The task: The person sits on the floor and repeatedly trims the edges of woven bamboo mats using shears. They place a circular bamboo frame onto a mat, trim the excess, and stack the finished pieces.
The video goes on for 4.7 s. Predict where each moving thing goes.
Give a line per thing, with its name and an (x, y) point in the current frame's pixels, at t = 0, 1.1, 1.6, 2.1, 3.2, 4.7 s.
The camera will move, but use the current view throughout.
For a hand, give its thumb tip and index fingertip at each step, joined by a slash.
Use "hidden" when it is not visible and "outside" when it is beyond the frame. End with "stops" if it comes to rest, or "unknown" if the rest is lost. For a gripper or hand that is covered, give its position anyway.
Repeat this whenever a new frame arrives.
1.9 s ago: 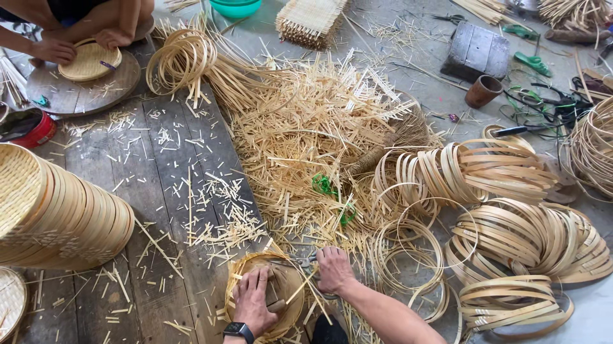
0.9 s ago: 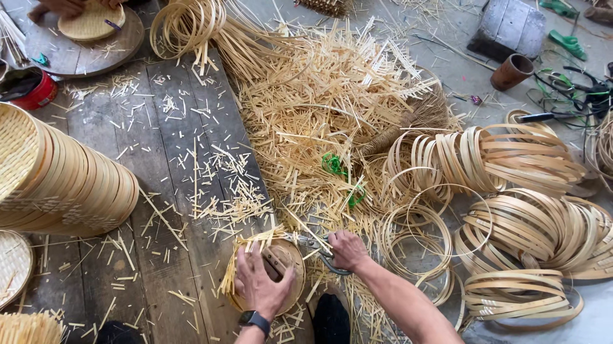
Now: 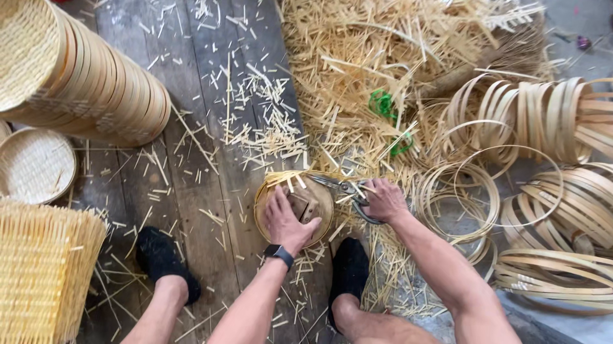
large metal shears: (349, 190) (339, 189) (339, 188) (348, 185) (372, 169) (372, 169)
round wooden mold with block handle: (297, 209) (288, 216) (289, 216) (291, 220) (296, 229) (290, 214)
round woven bamboo tray: (294, 210) (285, 216) (286, 216) (289, 219) (296, 226) (290, 215)
left hand: (315, 219)/(276, 184) (304, 246)/(294, 189) (289, 242)/(303, 200) (286, 245)/(310, 211) (289, 182)/(290, 187) (280, 244)/(282, 241)
right hand: (358, 200)/(368, 184) (351, 193)/(356, 186) (361, 196)/(361, 185) (361, 191)/(369, 192) (325, 212)/(330, 209) (318, 229)/(317, 234)

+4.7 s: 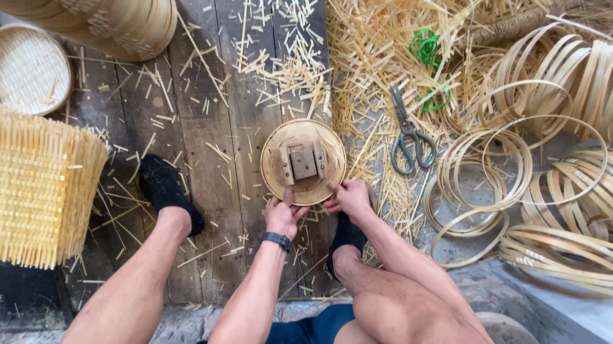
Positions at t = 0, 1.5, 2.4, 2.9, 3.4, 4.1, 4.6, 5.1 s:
round wooden mold with block handle: (304, 162) (371, 154) (374, 157) (371, 145) (285, 150) (280, 143) stops
round woven bamboo tray: (304, 163) (251, 120) outside outside stops
woven bamboo mat: (34, 189) (34, 189) (34, 189) (34, 189) (34, 189) outside outside outside
left hand: (288, 190)/(290, 188) (289, 155)/(289, 138) outside (104, 1)/outside (234, 145)/(222, 132) outside outside outside
right hand: (329, 184)/(327, 189) (360, 157)/(405, 136) (364, 156)/(402, 143) (370, 151)/(410, 133) (323, 153)/(316, 164) (337, 165)/(331, 170) (344, 161)/(338, 165) (346, 164)/(340, 166)

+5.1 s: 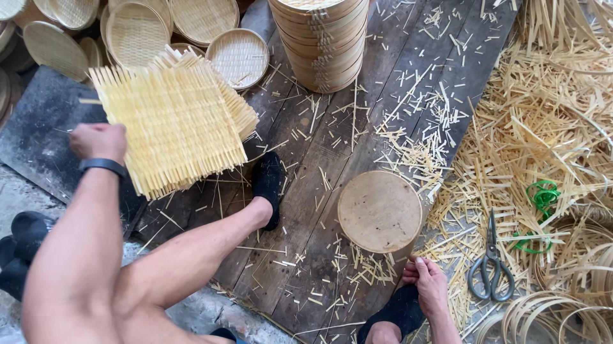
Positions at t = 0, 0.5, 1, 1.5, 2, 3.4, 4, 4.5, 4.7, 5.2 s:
woven bamboo mat: (170, 126) (375, 177) (378, 222) (371, 215) (406, 227) stops
thin bamboo hoop: hidden hidden hidden hidden outside (459, 242) (431, 198) (404, 215) (392, 221) (391, 219)
woven bamboo mat: (177, 136) (315, 175) stops
left hand: (151, 84)/(149, 75) (350, 234)/(357, 229) (341, 205)/(337, 197) (330, 197)/(319, 178) (356, 182)/(351, 165) (420, 171)/(407, 192) (371, 163)/(373, 183) (368, 179)/(368, 183) (360, 200)/(358, 192) (358, 201)/(355, 195)
right hand: (420, 261)/(411, 259) (468, 253)/(443, 239) (413, 247)/(420, 242) (500, 304)/(520, 312) outside (561, 244)/(550, 275) (498, 248)/(470, 269) (447, 241)/(451, 233) (432, 240)/(438, 237) (434, 239)/(441, 240)

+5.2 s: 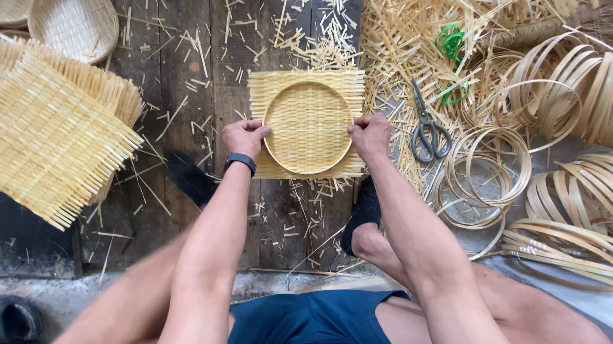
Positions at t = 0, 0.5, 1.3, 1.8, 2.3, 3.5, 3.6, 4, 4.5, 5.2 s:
large metal shears: (426, 123) (426, 123) (426, 123) (426, 123) (426, 123) (426, 123) (426, 123) (426, 123) (426, 123) (437, 135)
woven bamboo mat: (307, 124) (307, 124) (335, 104) (340, 104) (343, 108) (323, 122) (323, 116) (315, 117) (314, 123) (325, 141)
thin bamboo hoop: (307, 128) (322, 125) (330, 118) (332, 120) (332, 122) (321, 130) (320, 125) (316, 126) (313, 125) (317, 140)
left hand: (268, 127)/(261, 123) (285, 118)/(279, 115) (327, 82)/(329, 69) (329, 74)/(330, 74) (326, 78)/(328, 73) (317, 75)/(305, 75) (309, 71)/(294, 60) (277, 102)/(276, 114) (307, 96)/(296, 83) (297, 161)/(298, 140)
right hand: (353, 125)/(360, 122) (364, 125)/(369, 121) (298, 166)/(307, 121) (297, 159)/(303, 129) (303, 152)/(304, 128) (337, 71)/(340, 85) (318, 48)/(308, 59) (280, 77)/(300, 83) (404, 96)/(417, 85) (433, 150)/(450, 141)

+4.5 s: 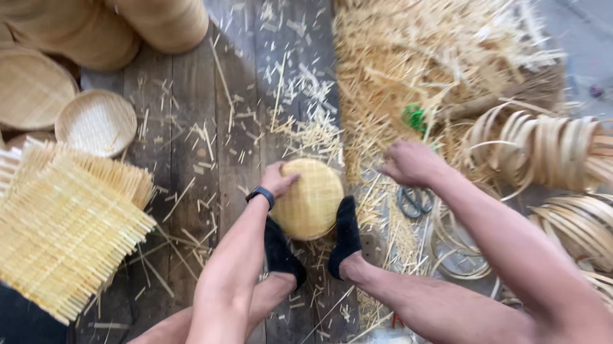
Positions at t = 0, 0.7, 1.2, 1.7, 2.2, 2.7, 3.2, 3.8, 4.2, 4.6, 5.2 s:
large metal shears: (412, 195) (414, 198) (399, 227) (394, 229) (369, 221) (378, 211) (378, 201) (368, 199) (365, 199) (362, 199) (366, 202)
round wooden mold with block handle: hidden (312, 210) (326, 192) (334, 194) (331, 197) (329, 204) (331, 205) (330, 212) (334, 211) (329, 214) (323, 209)
woven bamboo mat: (306, 198) (310, 211) (323, 193) (329, 194) (328, 199) (326, 206) (328, 206) (328, 213) (330, 212) (326, 214) (320, 210)
thin bamboo hoop: (306, 199) (311, 211) (324, 193) (330, 194) (329, 199) (327, 205) (329, 205) (329, 212) (331, 211) (327, 213) (322, 210)
left hand: (299, 175)/(290, 165) (294, 232)/(294, 213) (335, 212)/(328, 173) (347, 208)/(326, 173) (351, 208)/(315, 184) (349, 218)/(336, 191) (341, 229)/(343, 200) (329, 237)/(345, 210) (342, 230)/(321, 183) (327, 239)/(332, 189) (336, 223)/(308, 181)
right hand: (380, 170)/(390, 160) (419, 212)/(432, 203) (387, 235)/(395, 239) (390, 237)/(401, 233) (375, 236)/(386, 230) (385, 214)/(397, 214) (388, 205)/(396, 200) (379, 206)/(387, 203) (377, 208)/(387, 200) (379, 208)/(384, 200) (381, 209)/(386, 205)

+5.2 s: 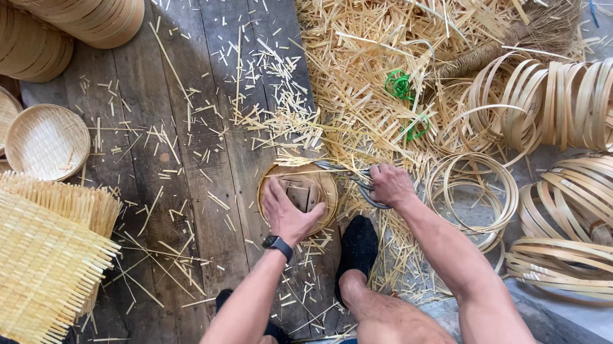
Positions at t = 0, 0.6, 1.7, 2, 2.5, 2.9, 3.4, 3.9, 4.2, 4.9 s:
large metal shears: (356, 175) (350, 178) (350, 177) (340, 174) (342, 175) (389, 154) (406, 181) stops
round wooden mold with block handle: (300, 196) (307, 200) (298, 200) (301, 201) (295, 202) (295, 201) (305, 213) (305, 213) (302, 212) (308, 202)
woven bamboo mat: (298, 197) (306, 200) (297, 201) (300, 201) (294, 203) (294, 202) (306, 214) (303, 209) (303, 209) (310, 199)
thin bamboo hoop: (298, 197) (306, 200) (297, 201) (300, 201) (294, 203) (294, 202) (306, 213) (303, 208) (302, 208) (310, 198)
left hand: (317, 208)/(277, 168) (314, 224)/(296, 172) (303, 222)/(309, 177) (302, 226)/(316, 183) (289, 229)/(315, 191) (302, 213)/(303, 174) (321, 181)/(318, 176) (298, 167)/(290, 155) (275, 190)/(270, 188) (282, 210)/(290, 207)
right hand: (373, 181)/(380, 176) (359, 185)/(372, 170) (371, 179)/(371, 172) (365, 180)/(367, 170) (364, 177)/(367, 171) (383, 174)/(408, 161) (336, 204)/(338, 202) (335, 206)/(345, 209) (336, 208)/(343, 214) (332, 212)/(331, 213)

